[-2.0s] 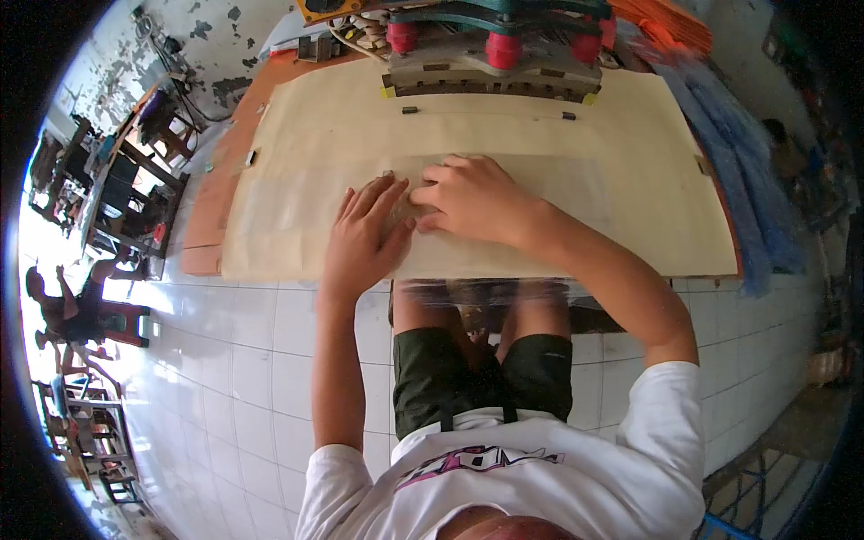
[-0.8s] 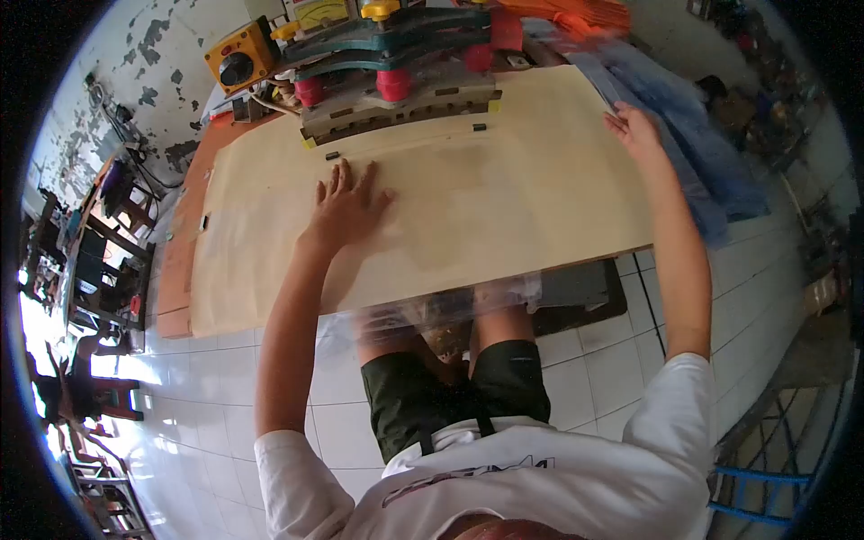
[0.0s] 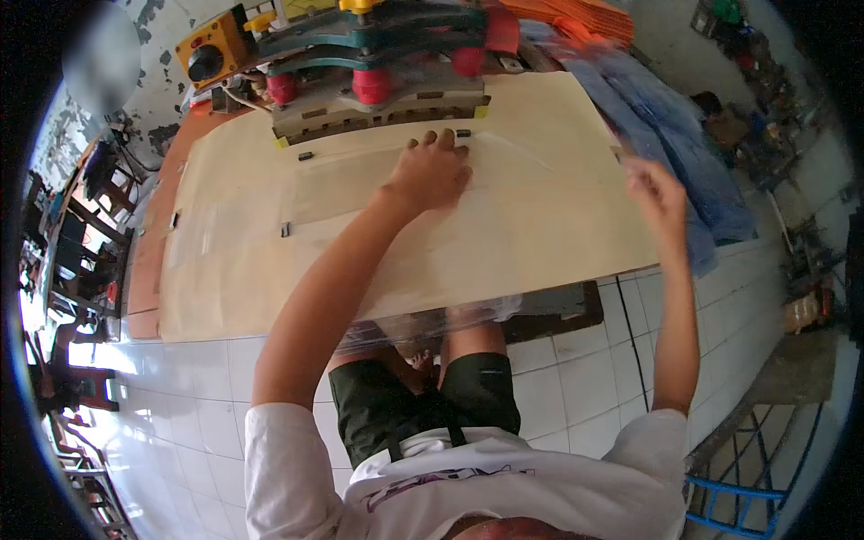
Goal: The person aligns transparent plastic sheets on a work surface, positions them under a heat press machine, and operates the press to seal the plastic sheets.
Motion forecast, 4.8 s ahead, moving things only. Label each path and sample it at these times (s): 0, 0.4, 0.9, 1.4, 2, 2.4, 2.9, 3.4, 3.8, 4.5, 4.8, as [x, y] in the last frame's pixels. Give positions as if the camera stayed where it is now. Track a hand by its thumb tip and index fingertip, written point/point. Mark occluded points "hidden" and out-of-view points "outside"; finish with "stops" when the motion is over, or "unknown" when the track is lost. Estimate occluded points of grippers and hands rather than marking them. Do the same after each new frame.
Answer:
transparent plastic sheet with side flaps: [398, 243] [402, 237] [402, 239] [405, 241] [415, 241] stops
left hand: [463, 172]/[458, 156] [469, 173]/[459, 150] [470, 174]/[461, 146] [488, 183]/[465, 143] [492, 184]/[466, 140] [492, 182]/[462, 142] [495, 179]/[486, 142] [492, 179]/[484, 146] stops
right hand: [630, 181]/[628, 164] [591, 277]/[580, 260] [574, 295]/[564, 279] [557, 310]/[576, 286] [564, 307]/[521, 305] [529, 299]/[509, 310] [546, 291]/[512, 306] [542, 292]/[509, 306] stops

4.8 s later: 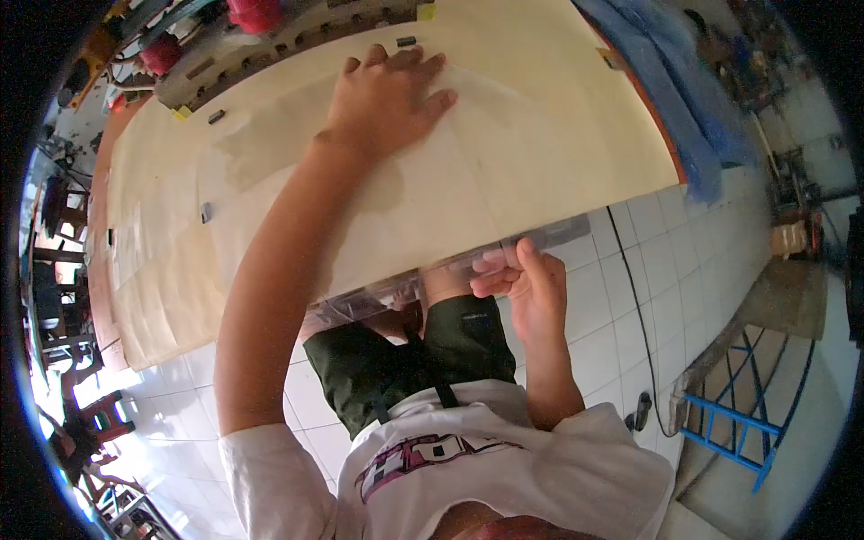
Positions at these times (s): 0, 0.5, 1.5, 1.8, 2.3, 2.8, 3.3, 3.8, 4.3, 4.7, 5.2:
transparent plastic sheet with side flaps: [358, 192] [361, 193] [355, 201] [341, 192] [355, 184] [337, 195] [313, 203] [316, 201] [322, 199] [259, 242] [266, 226]
left hand: [444, 93]/[432, 57] [445, 96]/[435, 59] [440, 91]/[430, 54] [435, 89]/[425, 51] [409, 87]/[407, 75] [404, 88]/[399, 88] [222, 172]/[222, 165] [125, 248]/[117, 260] [117, 225]/[108, 226] [124, 306]/[119, 302] [174, 349]/[164, 353]
right hand: [528, 242]/[489, 258] [514, 249]/[488, 266] [546, 252]/[538, 234] [576, 212]/[583, 193] [606, 44]/[610, 57] [415, 37]/[403, 38] [386, 84]/[385, 80] [385, 83]/[388, 78] [385, 83]/[386, 80] [342, 111]/[336, 107] [228, 143]/[215, 140]

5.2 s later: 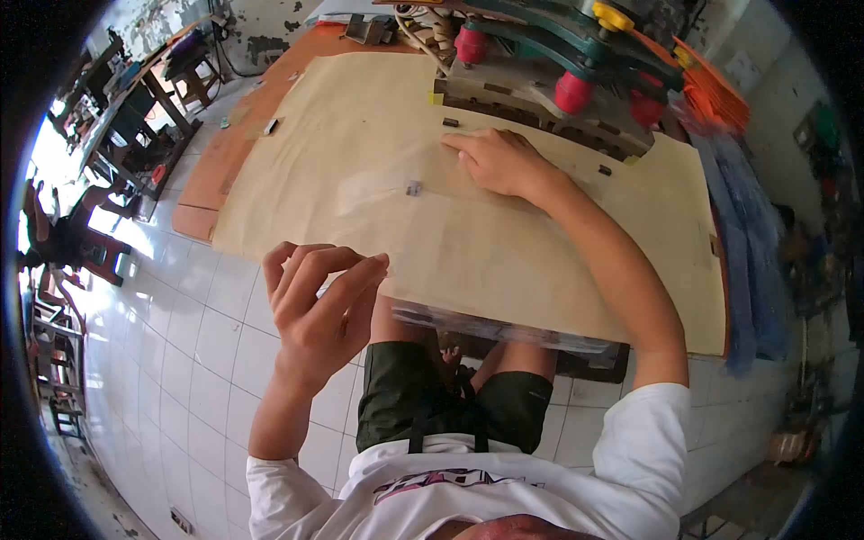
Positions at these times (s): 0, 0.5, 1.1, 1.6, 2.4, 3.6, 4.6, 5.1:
transparent plastic sheet with side flaps: [493, 239] [496, 234] [496, 238] [482, 249] stops
left hand: [368, 267]/[375, 264] [375, 285]/[386, 277] [374, 331]/[391, 316] [389, 335]/[383, 321] [383, 324]/[389, 325] [375, 323]/[377, 324] [381, 328]/[385, 322] [379, 328]/[378, 319]

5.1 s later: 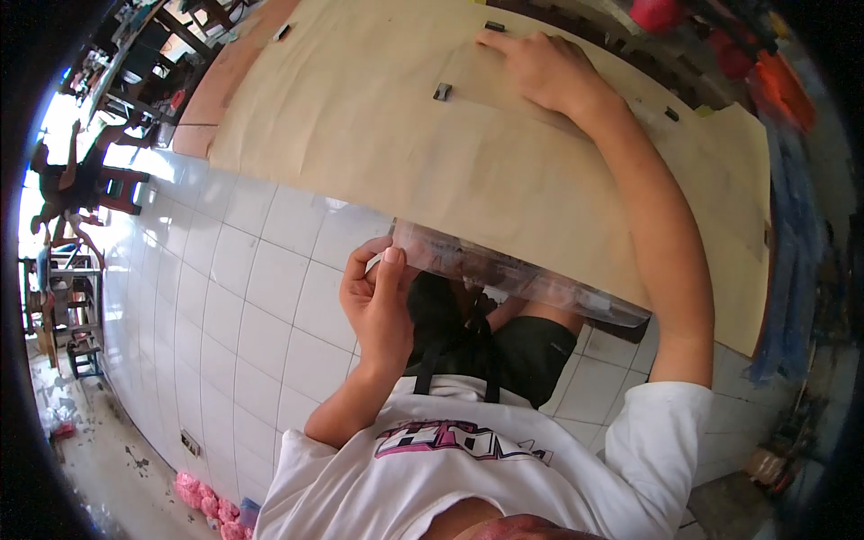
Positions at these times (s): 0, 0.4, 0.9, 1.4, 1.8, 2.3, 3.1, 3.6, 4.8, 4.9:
transparent plastic sheet with side flaps: [527, 173] [533, 172] [546, 173] [594, 183] [617, 206] [625, 224] [561, 176] [550, 174] [570, 181] [569, 180]
left hand: [387, 252]/[387, 240] [389, 252]/[387, 239] [354, 231]/[362, 225] [312, 105]/[354, 97] [499, 97]/[576, 178] [602, 110]/outside [665, 187]/[653, 158] [668, 198]/[665, 167] [645, 227]/[640, 201] [644, 227]/[643, 198]
right hand: [524, 57]/[485, 36] [511, 54]/[485, 39] [523, 61]/[489, 41] [503, 53]/[483, 2] [524, 60]/[497, 38] [711, 11]/outside [762, 255]/[772, 248] [750, 244]/[764, 242] [682, 179]/[675, 137] [675, 177]/[674, 139]

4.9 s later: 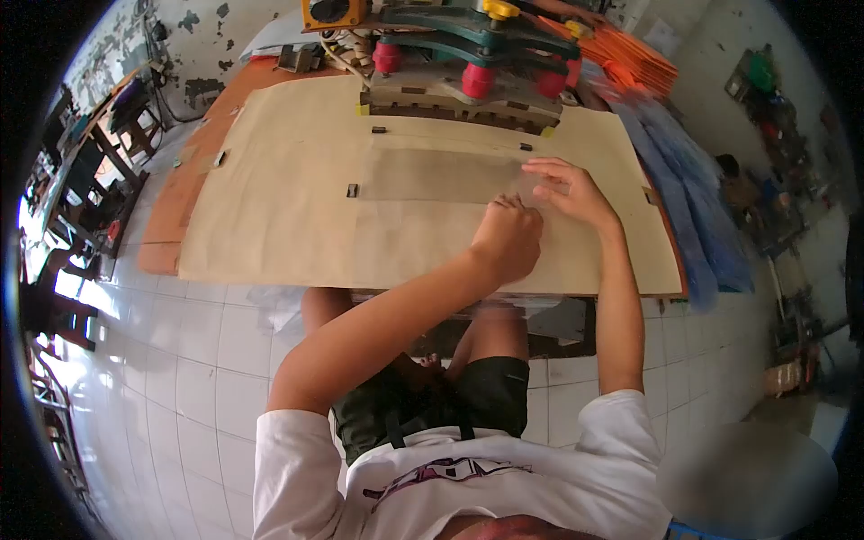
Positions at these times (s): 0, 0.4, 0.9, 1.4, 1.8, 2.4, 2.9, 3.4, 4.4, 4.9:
transparent plastic sheet with side flaps: [456, 229] [449, 229] [444, 216] [444, 212] [445, 211] [452, 213] [456, 207] [454, 201] [453, 208] [450, 214]
left hand: [525, 240]/[517, 219] [440, 233]/[463, 203] [389, 204]/[409, 179] [385, 196]/[403, 177] [387, 194]/[405, 175] [385, 197]/[402, 178] [382, 152]/[369, 128] [387, 146]/[378, 123] [386, 152]/[384, 133] [386, 156]/[385, 136]
right hand: [536, 192]/[525, 165] [525, 193]/[521, 175] [523, 189]/[521, 174] [536, 172]/[543, 148] [530, 172]/[527, 170] [531, 166]/[522, 176] [537, 171]/[529, 176] [540, 166]/[533, 172] [534, 169]/[530, 173] [533, 173]/[530, 172]

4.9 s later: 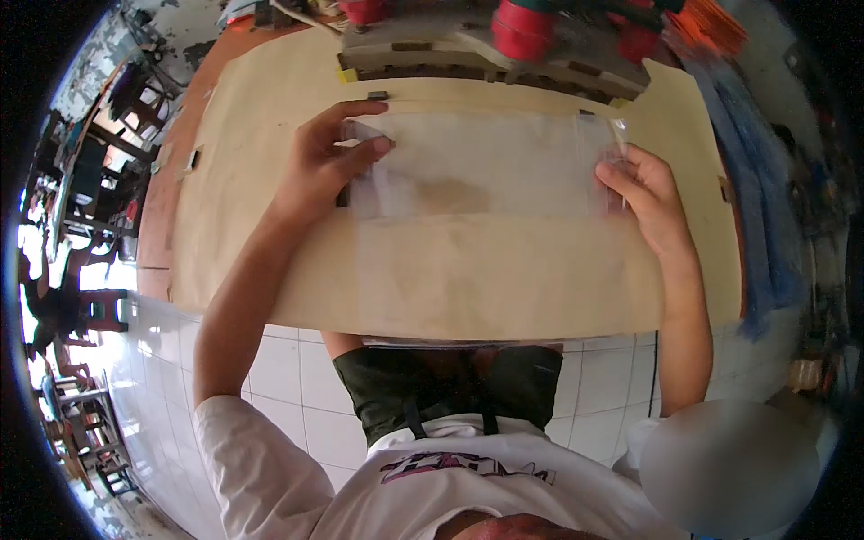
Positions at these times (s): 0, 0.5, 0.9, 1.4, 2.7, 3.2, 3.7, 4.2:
transparent plastic sheet with side flaps: [483, 227] [496, 230] [489, 233] [492, 227] [557, 313] [591, 340] [651, 374] [764, 295]
left hand: [385, 147]/[383, 112] [384, 142]/[381, 113] [382, 140]/[381, 111] [382, 142]/[383, 108] [464, 215]/[491, 148] [559, 229]/[606, 156] [598, 287]/[623, 229] [579, 332]/[593, 248]
right hand: [602, 167]/[596, 161] [609, 196]/[620, 135] [600, 213]/[604, 154] [600, 210]/[605, 152] [710, 233]/[706, 152] [704, 287]/[701, 282] [744, 353]/[737, 342] [837, 334]/[828, 330]

